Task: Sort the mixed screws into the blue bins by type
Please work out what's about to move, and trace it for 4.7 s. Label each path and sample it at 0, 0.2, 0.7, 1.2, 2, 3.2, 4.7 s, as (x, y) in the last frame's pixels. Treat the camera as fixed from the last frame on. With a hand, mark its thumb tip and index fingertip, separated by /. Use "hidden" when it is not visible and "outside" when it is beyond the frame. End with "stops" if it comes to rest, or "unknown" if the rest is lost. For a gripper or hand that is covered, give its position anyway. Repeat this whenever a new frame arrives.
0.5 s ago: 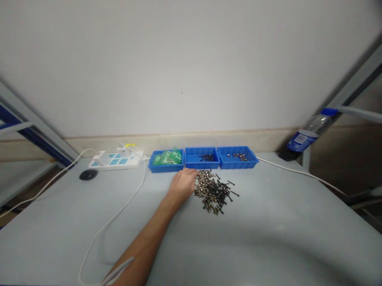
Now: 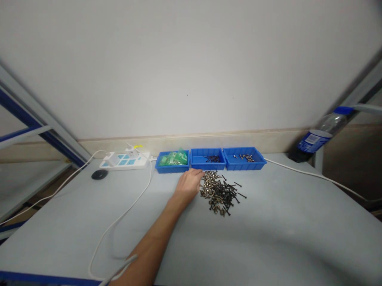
small silver screw: hidden hidden hidden hidden hidden (203, 175) (215, 171)
left hand: (198, 179)/(206, 175) (198, 179)/(205, 175) (200, 175)/(204, 173) (209, 173)/(205, 170) (202, 179)/(213, 173) (201, 178)/(205, 178) (210, 174)/(211, 172)

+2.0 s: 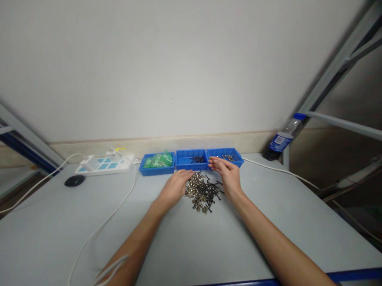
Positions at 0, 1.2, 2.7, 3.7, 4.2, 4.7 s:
small silver screw: hidden (188, 176) (198, 171) hidden hidden hidden
small silver screw: hidden hidden hidden (187, 176) (191, 172) (195, 176)
left hand: (187, 180)/(197, 174) (186, 179)/(190, 179) (194, 174)/(195, 172) (185, 179)/(189, 180) (192, 174)/(190, 167) (196, 175)/(192, 167)
right hand: (214, 160)/(211, 158) (212, 162)/(210, 160) (201, 170)/(200, 169) (216, 160)/(214, 156) (206, 166)/(204, 164) (197, 176)/(196, 172)

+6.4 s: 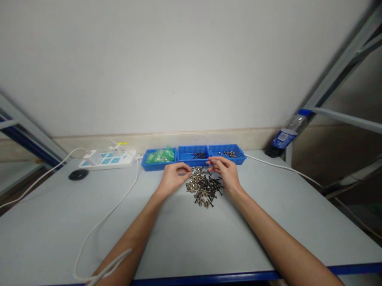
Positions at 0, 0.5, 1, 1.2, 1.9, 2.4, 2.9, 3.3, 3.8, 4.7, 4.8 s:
left hand: (192, 172)/(192, 172) (198, 169)/(194, 168) (189, 177)/(197, 176) (189, 177)/(194, 177) (196, 172)/(194, 166) (197, 173)/(196, 166) (189, 177)/(195, 179) (190, 172)/(195, 172) (195, 170)/(192, 167) (198, 170)/(193, 170) (197, 168)/(194, 170)
right hand: (212, 159)/(209, 159) (198, 172)/(197, 168) (222, 154)/(218, 151) (220, 156)/(217, 152) (200, 170)/(199, 167) (201, 170)/(198, 169) (221, 158)/(218, 153) (215, 160)/(212, 157) (208, 164)/(204, 162) (198, 172)/(197, 170) (199, 172)/(198, 170)

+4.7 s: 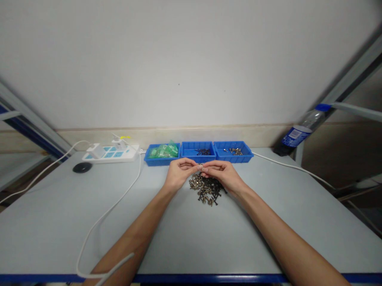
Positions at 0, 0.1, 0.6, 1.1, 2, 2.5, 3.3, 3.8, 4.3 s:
left hand: (203, 167)/(198, 167) (202, 165)/(199, 166) (192, 172)/(197, 171) (192, 173)/(199, 173) (201, 167)/(196, 162) (202, 165)/(199, 164) (190, 171)/(196, 172) (191, 170)/(198, 169) (199, 166)/(197, 161)
right hand: (203, 169)/(202, 167) (204, 169)/(203, 166) (225, 155)/(224, 151) (222, 156)/(220, 153) (203, 168)/(201, 165) (205, 167)/(203, 165) (222, 157)/(220, 151) (219, 158)/(216, 155) (210, 162)/(207, 160)

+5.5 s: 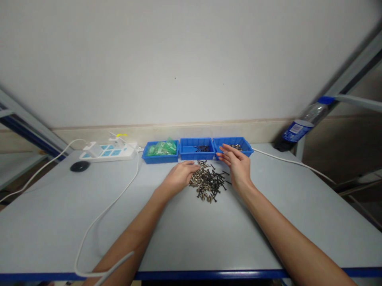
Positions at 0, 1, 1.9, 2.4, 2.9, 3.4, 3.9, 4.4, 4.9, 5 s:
small silver screw: hidden (192, 163) (199, 163) (202, 162) hidden hidden hidden hidden hidden hidden
small silver screw: hidden hidden hidden hidden hidden hidden (193, 168) (197, 162) (202, 160) hidden
left hand: (192, 173)/(203, 170) (191, 165)/(194, 163) (201, 165)/(197, 157) (198, 164)/(200, 158) (192, 168)/(198, 166) (189, 171)/(201, 164) (189, 170)/(195, 171) (197, 164)/(193, 157) (196, 170)/(196, 166) (192, 174)/(193, 173)
right hand: (223, 151)/(222, 145) (217, 154)/(214, 153) (201, 166)/(200, 163) (205, 160)/(204, 159) (224, 150)/(223, 145) (220, 150)/(219, 146) (220, 151)/(218, 148) (207, 160)/(205, 156) (207, 159)/(206, 156) (215, 153)/(214, 149)

